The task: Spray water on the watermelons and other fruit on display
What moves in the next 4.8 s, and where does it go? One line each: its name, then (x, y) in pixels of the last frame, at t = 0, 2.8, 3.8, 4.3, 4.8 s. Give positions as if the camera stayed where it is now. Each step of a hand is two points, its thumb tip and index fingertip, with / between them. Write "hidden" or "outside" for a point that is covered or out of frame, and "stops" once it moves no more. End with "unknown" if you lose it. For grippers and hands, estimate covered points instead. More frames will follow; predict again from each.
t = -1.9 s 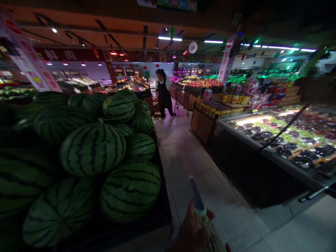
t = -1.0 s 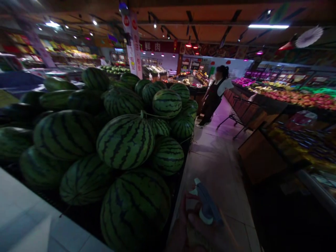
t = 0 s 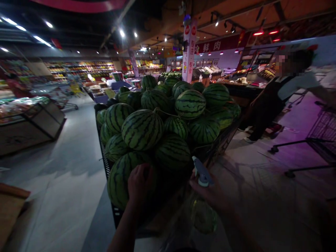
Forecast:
clear spray bottle with blue-grey trigger head: (203, 199) (221, 145) (232, 142) (241, 138) (248, 131)
right hand: (190, 182)/(191, 174) (209, 142)/(206, 138) (218, 137)/(214, 132) (228, 134)/(226, 132) (234, 124)/(231, 124)

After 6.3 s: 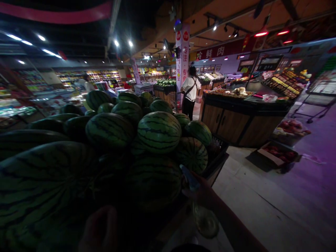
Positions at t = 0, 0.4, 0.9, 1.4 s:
clear spray bottle with blue-grey trigger head: (201, 206) (197, 191) (199, 183) (205, 171)
left hand: (124, 207)/(119, 204) (186, 187)/(181, 171) (191, 181)/(183, 166) (199, 169)/(191, 156)
right hand: (183, 193)/(182, 182) (181, 185)/(177, 174) (183, 178)/(178, 168) (191, 167)/(184, 158)

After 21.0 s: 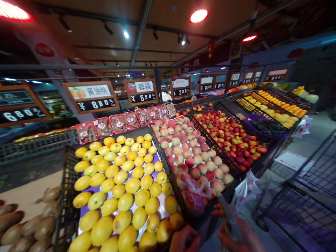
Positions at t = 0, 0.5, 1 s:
clear spray bottle with blue-grey trigger head: (236, 235) (212, 233) (188, 231)

